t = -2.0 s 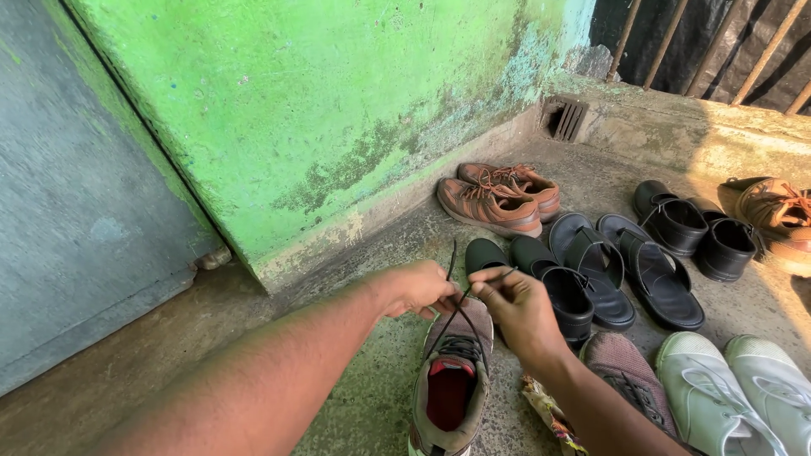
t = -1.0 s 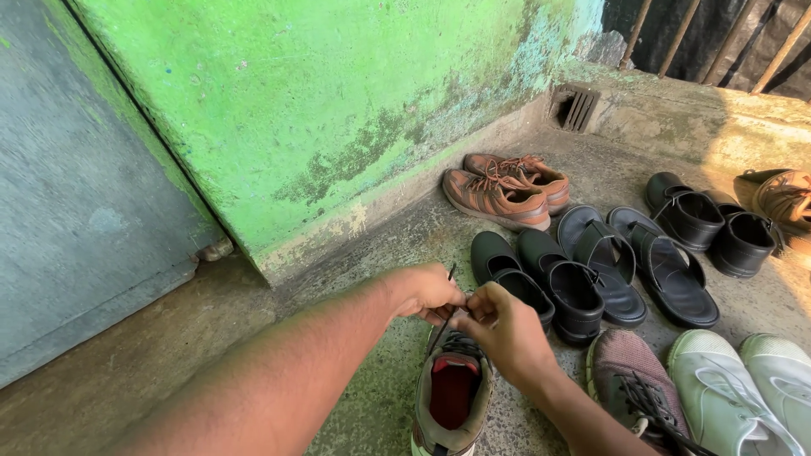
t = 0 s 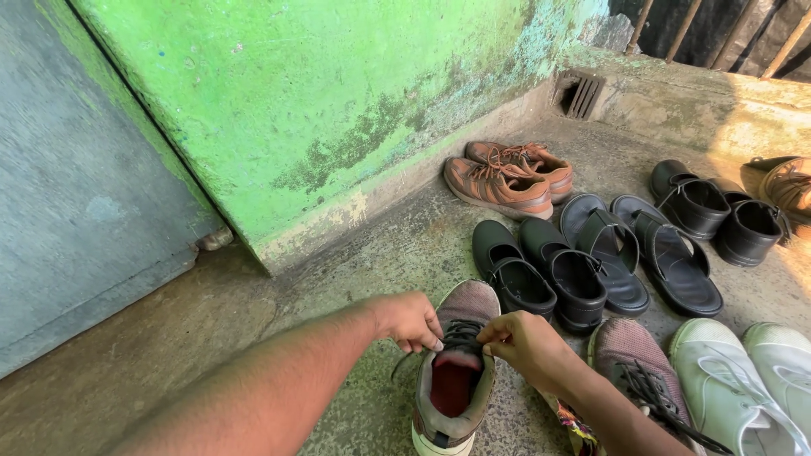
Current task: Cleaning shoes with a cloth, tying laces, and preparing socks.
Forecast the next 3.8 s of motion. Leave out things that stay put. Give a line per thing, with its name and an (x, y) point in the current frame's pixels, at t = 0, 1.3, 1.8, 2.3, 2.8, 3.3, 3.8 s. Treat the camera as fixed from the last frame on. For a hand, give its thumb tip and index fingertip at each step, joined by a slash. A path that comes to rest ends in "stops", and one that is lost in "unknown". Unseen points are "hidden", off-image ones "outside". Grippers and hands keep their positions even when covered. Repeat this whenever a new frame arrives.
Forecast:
left hand: (439, 346)/(440, 339) (464, 316)/(465, 321) (456, 324)/(459, 329) (440, 332)/(439, 339) (457, 328)/(460, 332) (459, 333)/(454, 335) (453, 339)/(444, 343)
right hand: (488, 351)/(481, 340) (464, 317)/(464, 320) (467, 342)/(467, 335) (484, 336)/(480, 334) (467, 323)/(461, 317) (461, 316)/(458, 318) (463, 334)/(460, 324)

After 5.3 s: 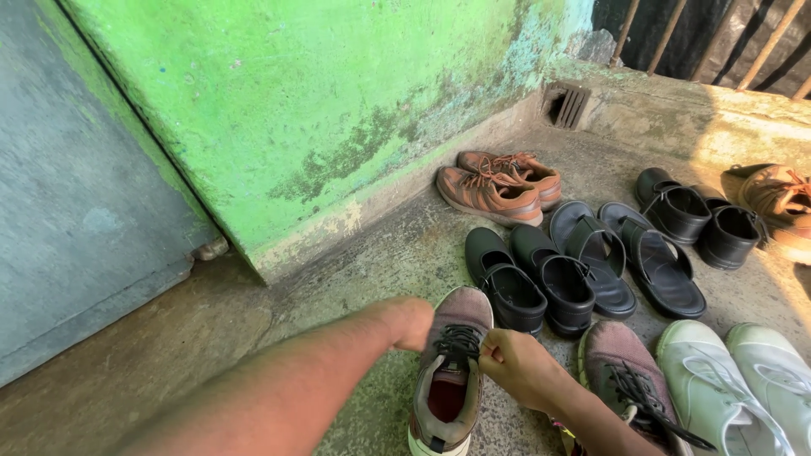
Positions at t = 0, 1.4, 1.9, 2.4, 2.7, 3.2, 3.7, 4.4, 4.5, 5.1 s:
mauve sneaker with black laces: (452, 370) hidden hidden hidden (561, 346) (561, 346) (561, 346) hidden hidden hidden
patterned cleaning cloth: (566, 436) (635, 406) (593, 375) (595, 377) (666, 328) (650, 326) outside hidden hidden hidden
right hand: (478, 361)/(488, 359) (638, 428)/(633, 387) (595, 383)/(579, 356) (600, 392)/(582, 354) (624, 339)/(619, 331) (642, 326)/(635, 314) outside outside outside outside

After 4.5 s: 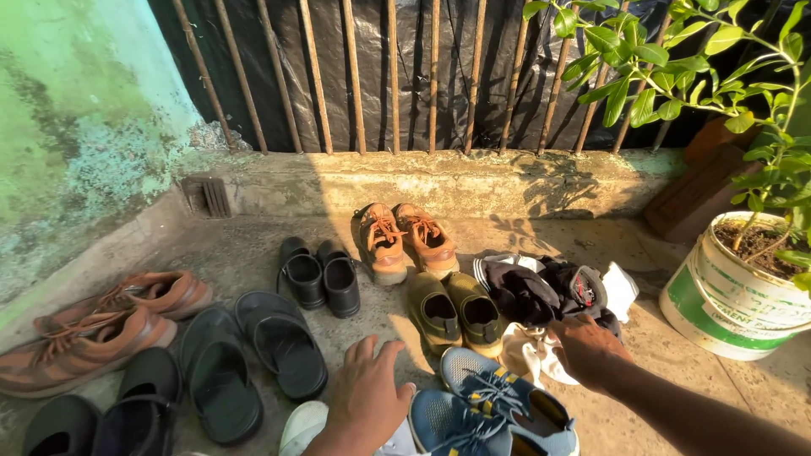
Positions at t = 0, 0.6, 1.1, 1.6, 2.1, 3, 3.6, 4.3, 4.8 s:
black sock with white stripes: (523, 291) (529, 262) (427, 309) (386, 318) (404, 279) (380, 194) (301, 332) (295, 294) (329, 326)
left hand: (410, 388)/(398, 340) (426, 338)/(408, 304) (432, 271)/(418, 245) (358, 275)/(366, 275) (310, 419)/(313, 415) (237, 356)/(218, 328) (274, 218)/(309, 229) (248, 205)/(273, 217) (288, 286)/(290, 283)
right hand: (554, 350)/(551, 334) (552, 250)/(556, 252) (464, 239)/(451, 250) (381, 283)/(376, 277) (421, 158)/(412, 169) (395, 170)/(386, 185) (234, 297)/(241, 217) (280, 276)/(283, 281) (311, 285)/(309, 285)

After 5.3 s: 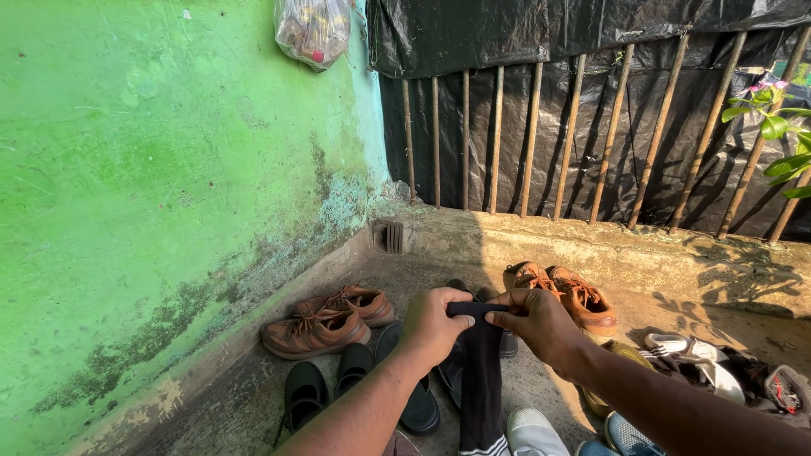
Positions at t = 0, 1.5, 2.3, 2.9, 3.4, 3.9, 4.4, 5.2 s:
black sock with white stripes: (482, 370) (473, 360) (473, 358) (483, 348) (452, 346) (463, 343) (446, 324) (366, 382)
left hand: (472, 319)/(470, 294) (474, 327)/(460, 310) (462, 313)/(434, 286) (475, 326)/(470, 328) (443, 317)/(445, 319) (439, 322)/(447, 331) (435, 332)/(436, 327) (348, 371)/(337, 376)
right hand: (490, 321)/(486, 314) (484, 320)/(482, 325) (485, 322)/(479, 316) (489, 309)/(480, 324) (462, 399)/(453, 329) (471, 385)/(457, 340) (462, 332)/(463, 335) (378, 384)/(392, 377)

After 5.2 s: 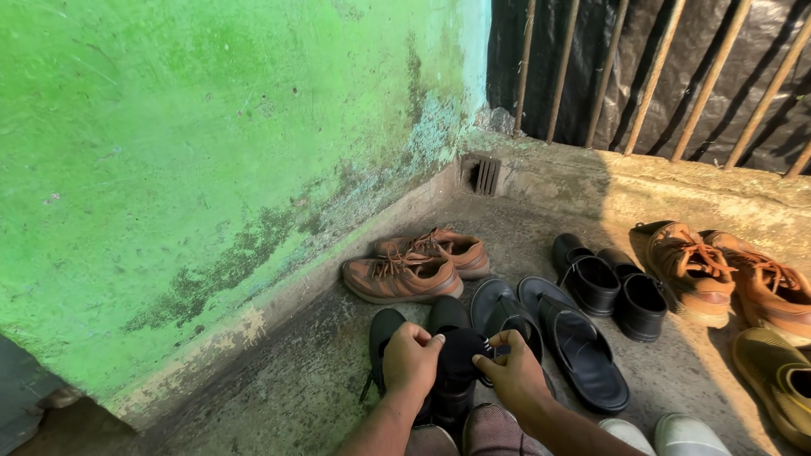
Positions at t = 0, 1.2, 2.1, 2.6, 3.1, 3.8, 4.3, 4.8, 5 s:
black sock with white stripes: hidden hidden hidden outside outside (801, 363) (760, 370) outside (774, 329)
left hand: (440, 336)/(425, 339) (446, 371)/(441, 360) (489, 349)/(479, 312) (793, 444)/(780, 377) outside outside (699, 278)/(637, 254) (769, 406)/(728, 398) (663, 407)/(638, 404)
right hand: (476, 357)/(491, 350) (454, 373)/(452, 352) (527, 379)/(527, 328) outside outside outside outside/(778, 370) outside outside

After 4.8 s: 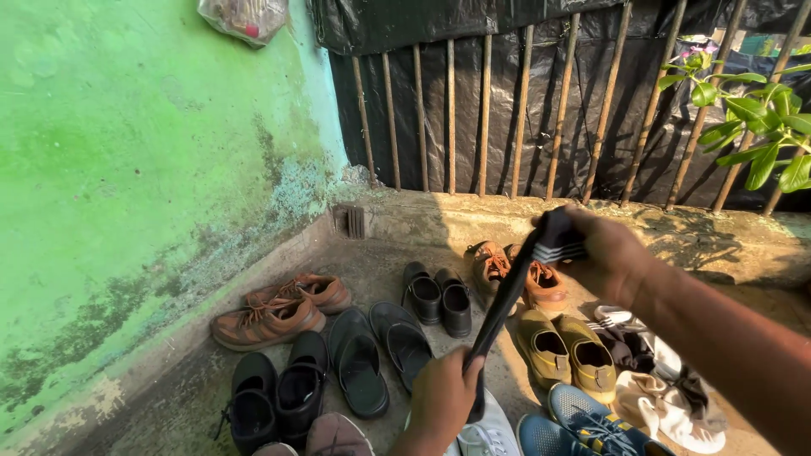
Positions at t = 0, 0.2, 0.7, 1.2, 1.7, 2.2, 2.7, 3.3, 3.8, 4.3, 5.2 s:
black sock with white stripes: (513, 289) (498, 304) (428, 312) (466, 262) (451, 305) (423, 334) (413, 340) (406, 348) (417, 349) (395, 345) (423, 344)
left hand: (481, 354)/(468, 356) (438, 374)/(429, 378) (468, 243)/(473, 245) (472, 219)/(480, 213) (446, 227)/(451, 210) (404, 248)/(405, 280) (389, 281)/(401, 293) (380, 300)/(386, 287) (402, 311)/(405, 313) (383, 292)/(390, 289) (374, 283)/(403, 300)
right hand: (561, 214)/(539, 222) (577, 224)/(562, 237) (439, 302)/(468, 250) (468, 291)/(496, 253) (498, 367)/(491, 309) (424, 266)/(414, 271) (409, 317)/(398, 315) (406, 296)/(397, 294) (417, 296)/(411, 297) (403, 303)/(404, 304) (418, 294)/(418, 288)

